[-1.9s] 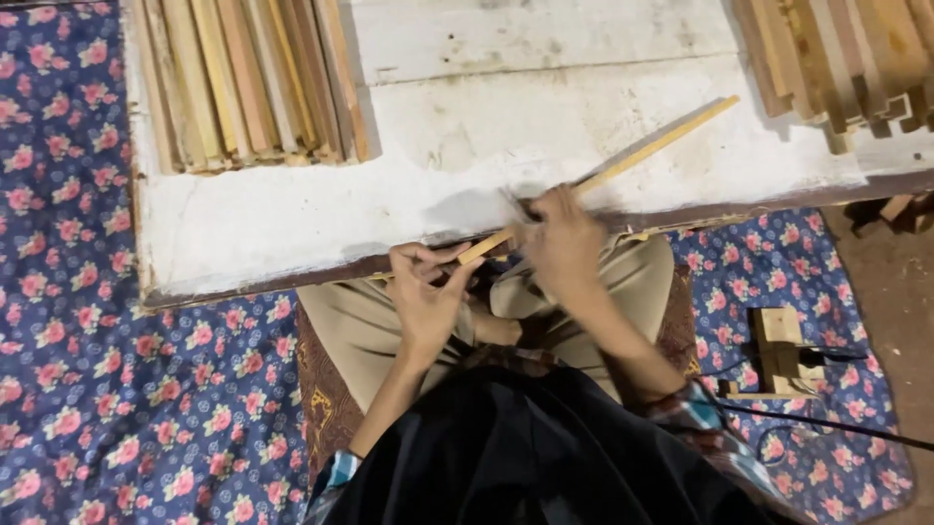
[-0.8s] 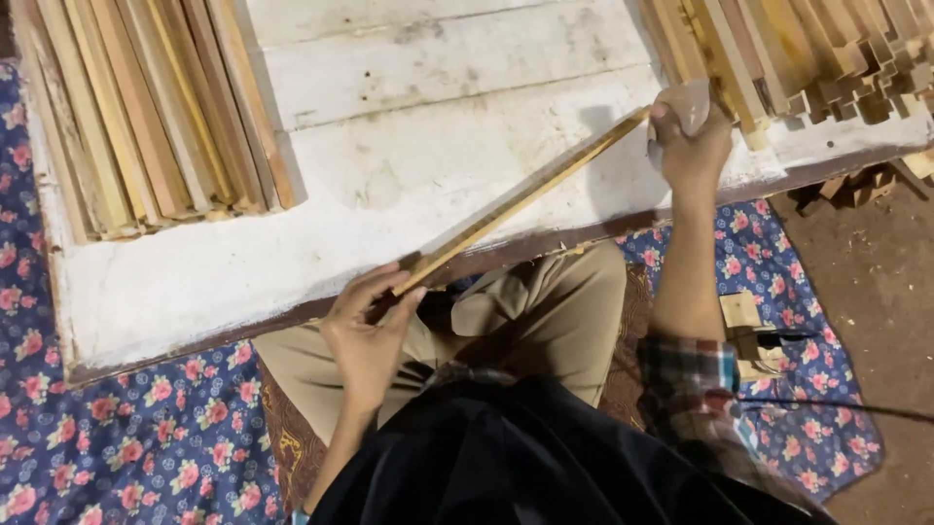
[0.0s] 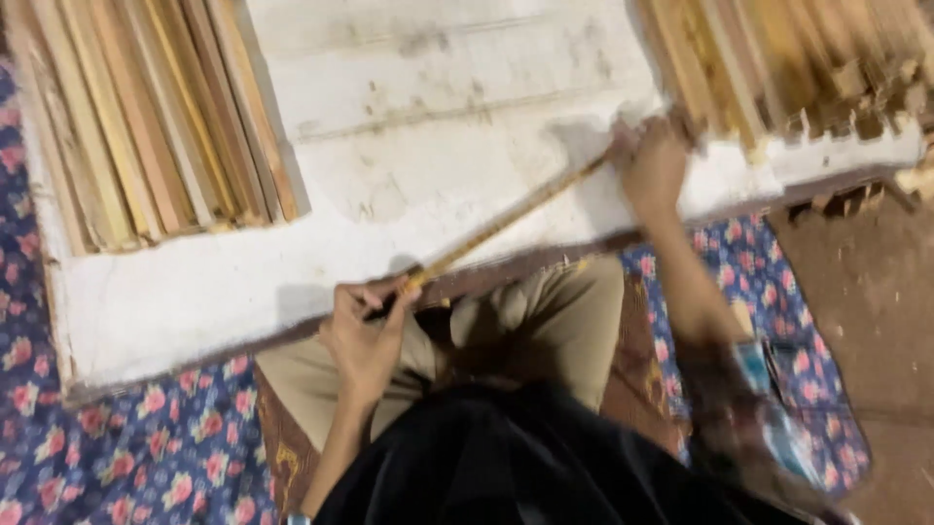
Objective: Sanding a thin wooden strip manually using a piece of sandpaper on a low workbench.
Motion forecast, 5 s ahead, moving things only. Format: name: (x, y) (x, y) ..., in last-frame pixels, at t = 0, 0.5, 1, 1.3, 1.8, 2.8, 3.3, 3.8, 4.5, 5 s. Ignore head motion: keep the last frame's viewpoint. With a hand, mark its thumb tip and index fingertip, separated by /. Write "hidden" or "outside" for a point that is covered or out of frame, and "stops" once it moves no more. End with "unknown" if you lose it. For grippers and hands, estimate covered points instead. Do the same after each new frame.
thin yellowish wooden strip: (533, 201) (532, 200) (523, 196) (523, 193) (525, 195) (541, 202) (551, 195) (533, 204) (210, 62) (201, 70)
piece of sandpaper: (636, 134) (609, 141) (545, 183) (459, 234) (425, 254) (506, 228) (667, 110) (633, 183) (243, 23) (250, 47)
left hand: (412, 288)/(375, 305) (414, 283)/(378, 299) (414, 278)/(375, 299) (416, 277)/(375, 294) (405, 282)/(378, 296) (413, 295)/(410, 305) (417, 291)/(397, 323) (411, 295)/(410, 287) (280, 206)/(268, 202) (308, 217)/(273, 205)
right hand: (616, 138)/(641, 135) (596, 139)/(618, 137) (530, 179)/(553, 177) (442, 228)/(467, 223) (427, 259)/(439, 240) (495, 229)/(514, 214) (657, 114)/(683, 110) (585, 179)/(594, 186) (244, 54)/(257, 23) (232, 77)/(249, 51)

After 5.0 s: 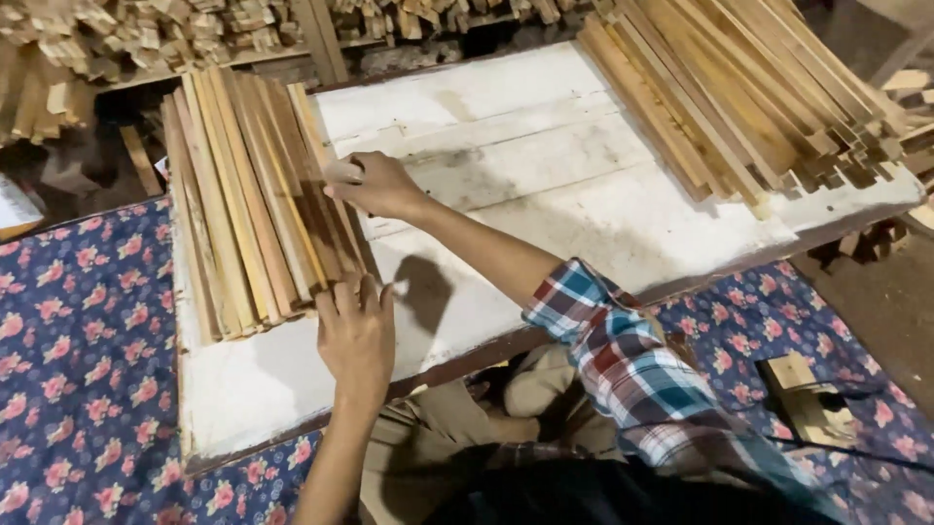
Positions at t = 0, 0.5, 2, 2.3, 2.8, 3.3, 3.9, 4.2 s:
piece of sandpaper: (344, 172) (724, 189) (700, 187) (679, 191) (653, 210) (687, 193) (635, 224) (599, 254)
thin pale wooden strip with dark marks: hidden (685, 109) (596, 264) (588, 262) stops
left hand: (388, 290)/(365, 280) (575, 327)/(560, 321) (505, 335)/(497, 322) (496, 336)/(492, 322) (500, 334)/(493, 322) (494, 338)/(494, 320) (501, 325)/(475, 342) (500, 324)/(479, 343)
right hand: (333, 193)/(341, 175) (709, 212)/(727, 191) (683, 195)/(706, 196) (668, 192)/(684, 182) (643, 210)/(661, 204) (676, 197)/(697, 195) (620, 231)/(638, 223) (587, 254)/(608, 247)

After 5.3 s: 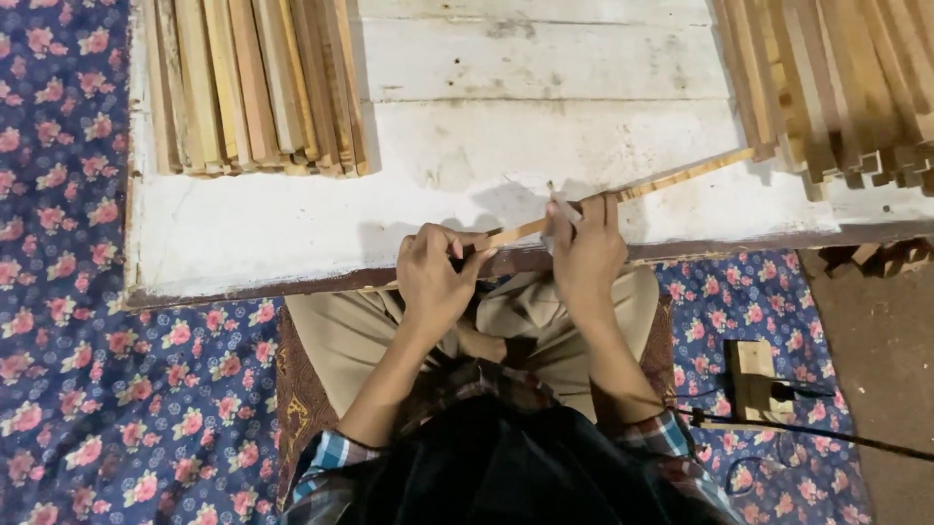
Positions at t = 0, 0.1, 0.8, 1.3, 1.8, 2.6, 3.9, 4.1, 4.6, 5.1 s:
piece of sandpaper: (562, 213) (511, 229) (557, 208) (686, 168) (755, 147) (512, 213) (769, 144) (751, 152) (700, 159) (697, 157)
left hand: (491, 246)/(456, 255) (480, 247)/(457, 253) (491, 249)/(455, 254) (490, 251)/(474, 243) (485, 250)/(477, 238) (469, 248)/(466, 240) (480, 247)/(478, 235) stops
right hand: (548, 207)/(576, 210) (503, 221)/(528, 226) (548, 201)/(573, 206) (669, 165)/(696, 169) (738, 147)/(766, 152) (506, 215)/(525, 210) (746, 146)/(773, 154) (730, 147)/(758, 148) (684, 161)/(708, 162) (681, 163)/(708, 150)

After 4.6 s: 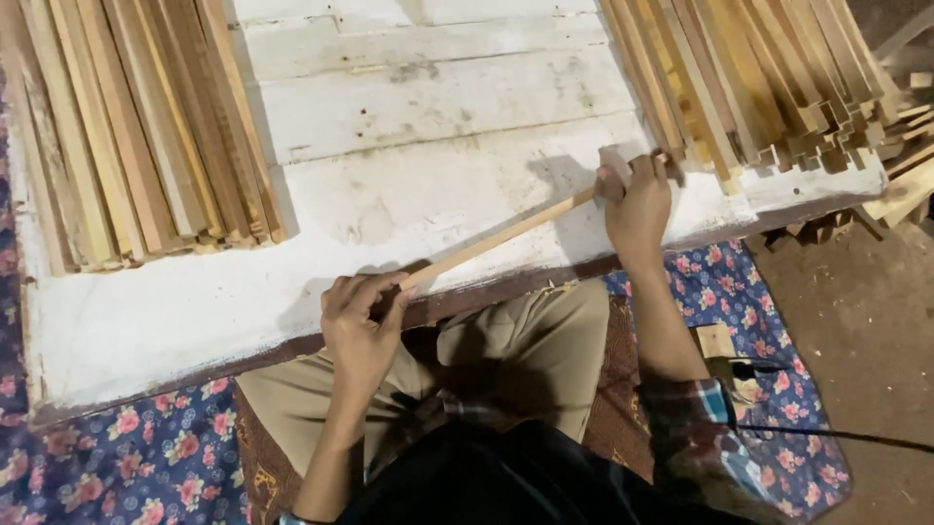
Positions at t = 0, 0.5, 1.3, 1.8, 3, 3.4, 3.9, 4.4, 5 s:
piece of sandpaper: (616, 168) (611, 168) (472, 241) (444, 248) (564, 194) (642, 157) (650, 150) (684, 142) (661, 158)
left hand: (410, 289)/(405, 275) (408, 288)/(404, 275) (408, 285)/(375, 293) (406, 285)/(372, 297) (404, 297)/(395, 269) (403, 290)/(402, 274) (402, 285)/(401, 271) (414, 295)/(407, 282) (401, 288)/(400, 275)
right hand: (602, 172)/(624, 170) (597, 175)/(620, 160) (453, 240)/(477, 235) (431, 247)/(459, 247) (550, 194)/(575, 197) (631, 160)/(657, 152) (639, 156)/(666, 150) (659, 149)/(685, 152) (648, 155)/(673, 159)

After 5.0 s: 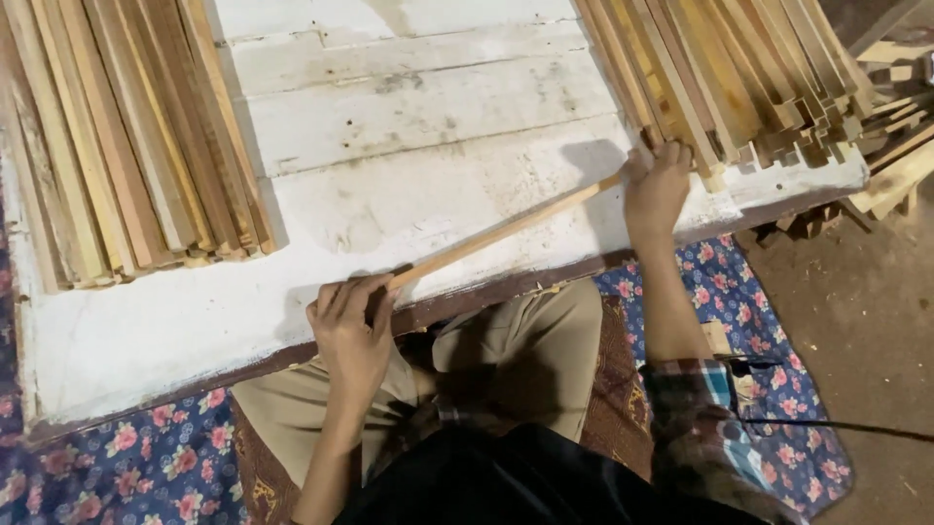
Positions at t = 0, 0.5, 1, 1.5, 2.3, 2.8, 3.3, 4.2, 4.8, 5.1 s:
piece of sandpaper: (642, 155) (640, 148) (555, 201) (557, 195) (501, 213) (408, 256) (410, 259) (498, 222) (633, 159) (675, 144)
left hand: (394, 288)/(392, 274) (394, 284)/(390, 275) (398, 286)/(390, 276) (401, 285)/(391, 277) (405, 287)/(393, 278) (402, 285)/(388, 289) (396, 290)/(384, 292) (405, 288)/(392, 282) stops
right hand: (630, 152)/(655, 155) (622, 152)/(647, 155) (540, 198)/(563, 199) (545, 193)/(567, 189) (494, 228)/(509, 213) (416, 276)/(418, 260) (417, 280)/(422, 262) (492, 223)/(505, 222) (621, 164)/(642, 159) (660, 145)/(683, 151)

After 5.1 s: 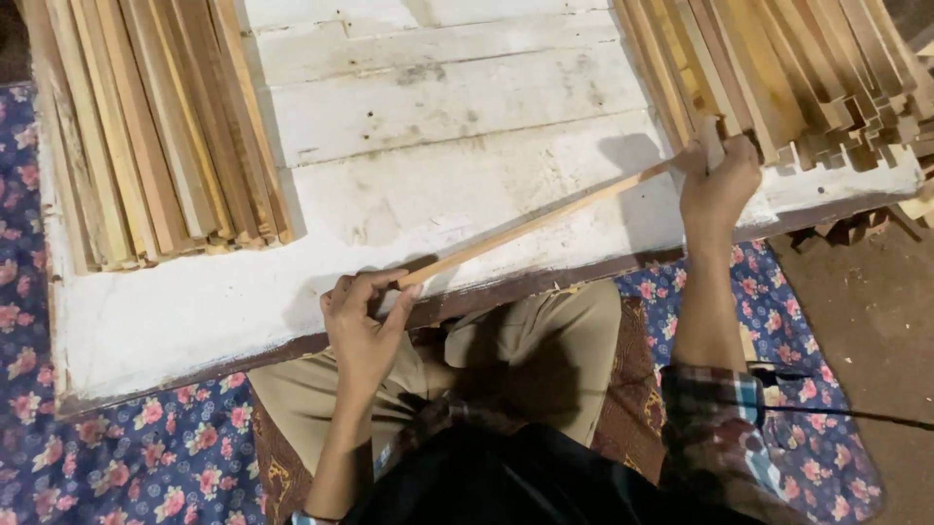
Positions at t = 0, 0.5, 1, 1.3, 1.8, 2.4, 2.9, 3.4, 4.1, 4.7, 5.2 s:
piece of sandpaper: (708, 144) (690, 154) (686, 148) (686, 150) (654, 169) (606, 187) (575, 195) (439, 245) (425, 253) (542, 216) (646, 164)
thin pale wooden strip with dark marks: (540, 222) (533, 231) (534, 228) (531, 226) (533, 230) (538, 226) (538, 224) (529, 226) (536, 236) (537, 244) (547, 227)
left hand: (417, 289)/(405, 277) (419, 288)/(405, 276) (417, 285)/(404, 274) (416, 283)/(404, 273) (421, 285)/(407, 273) (418, 284)/(385, 273) (412, 283)/(378, 278) (404, 286)/(376, 278) (403, 297)/(375, 284) (409, 303)/(408, 290) (406, 305)/(404, 284)
right hand: (691, 145)/(716, 153) (663, 153)/(698, 161) (667, 150)/(690, 156) (664, 150)/(692, 155) (638, 168)/(660, 170) (588, 185)/(614, 193) (563, 201)/(588, 200) (438, 264)/(451, 253) (439, 273)/(440, 259) (542, 209)/(544, 213) (640, 167)/(653, 158)

